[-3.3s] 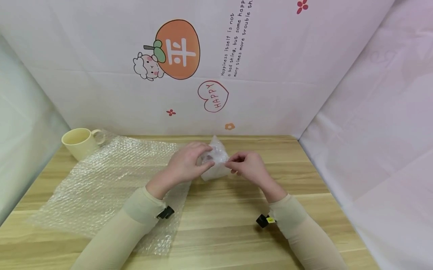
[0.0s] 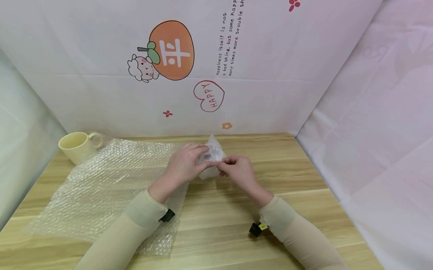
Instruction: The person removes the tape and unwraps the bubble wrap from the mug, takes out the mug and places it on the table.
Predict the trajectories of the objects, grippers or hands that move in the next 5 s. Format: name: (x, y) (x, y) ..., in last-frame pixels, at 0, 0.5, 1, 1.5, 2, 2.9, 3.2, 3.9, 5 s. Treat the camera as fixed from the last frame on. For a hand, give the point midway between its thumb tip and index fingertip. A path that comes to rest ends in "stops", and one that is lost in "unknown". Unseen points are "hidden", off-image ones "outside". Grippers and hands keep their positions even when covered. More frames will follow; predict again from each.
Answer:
right hand: (221, 165) (222, 166) (221, 166) (221, 166) (223, 167) (223, 163) (222, 165) (226, 157) (228, 152)

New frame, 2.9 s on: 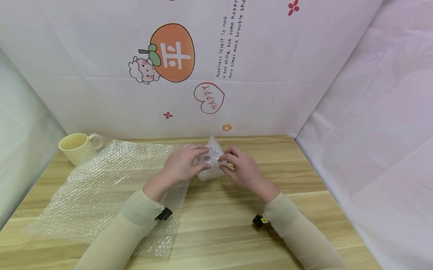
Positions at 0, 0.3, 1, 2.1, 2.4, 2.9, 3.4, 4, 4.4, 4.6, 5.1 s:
left hand: (214, 158) (214, 158) (214, 159) (212, 151) (210, 147) (203, 141) (199, 143) (201, 152) (203, 156) (205, 159) (206, 166)
right hand: (223, 164) (221, 166) (226, 158) (228, 153) (229, 150) (223, 156) (224, 156) (225, 156) (225, 156) (225, 158) (225, 160)

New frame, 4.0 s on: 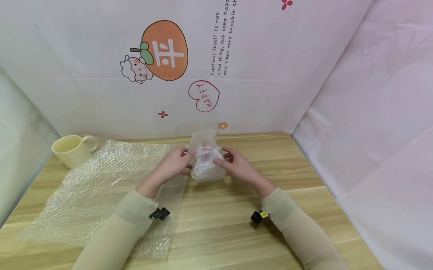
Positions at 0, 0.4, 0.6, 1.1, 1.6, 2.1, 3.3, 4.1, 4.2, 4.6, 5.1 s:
bubble wrap sheet: (207, 158) (208, 161) (208, 163) (208, 165) (207, 164) (207, 164) (208, 164) (208, 165) (208, 166) (209, 171) (208, 178)
left hand: (198, 151) (200, 155) (201, 157) (203, 164) (201, 160) (202, 162) (202, 162) (201, 162) (200, 164) (199, 167) (200, 169)
right hand: (222, 154) (222, 154) (222, 156) (221, 158) (220, 159) (221, 164) (223, 169) (224, 174) (225, 175) (228, 187) (229, 215)

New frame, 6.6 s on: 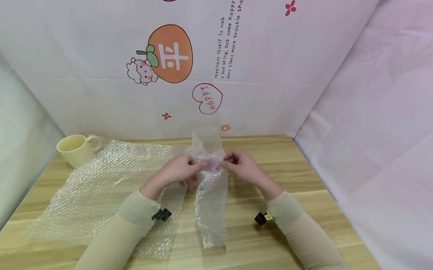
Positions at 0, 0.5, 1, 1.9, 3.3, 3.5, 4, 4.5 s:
bubble wrap sheet: (211, 187) (211, 188) (210, 188) (205, 187) (197, 187) (197, 188) stops
left hand: (206, 171) (211, 155) (206, 153) (187, 144) (171, 165) (190, 171) (209, 172) (208, 177)
right hand: (226, 163) (226, 162) (226, 159) (226, 159) (220, 166) (216, 172) (213, 174) (213, 178)

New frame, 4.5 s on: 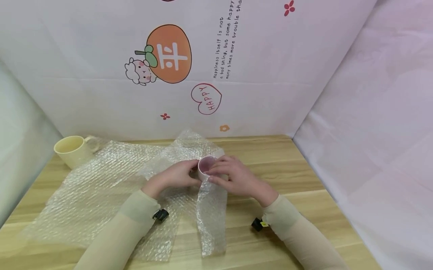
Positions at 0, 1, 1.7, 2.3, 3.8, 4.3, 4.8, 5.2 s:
pink mug: (208, 171) (209, 172) (210, 172) (210, 172) (210, 173) (210, 173) (210, 173) (227, 153)
bubble wrap sheet: (198, 191) (199, 192) (207, 193) (214, 194) stops
left hand: (207, 177) (209, 178) (209, 177) (209, 177) (207, 181) (201, 183) stops
right hand: (212, 178) (227, 176) (241, 172) (263, 175) (219, 169) (215, 174) (214, 175) (229, 155)

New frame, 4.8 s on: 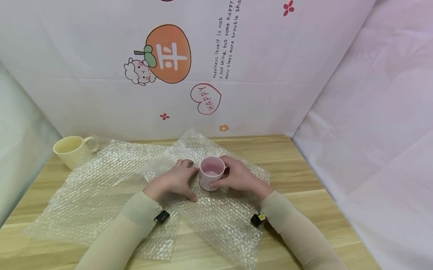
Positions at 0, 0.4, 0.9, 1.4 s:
pink mug: (212, 173) (229, 153) (241, 141) (244, 137)
right hand: (216, 175) (231, 155) (244, 143) (247, 139)

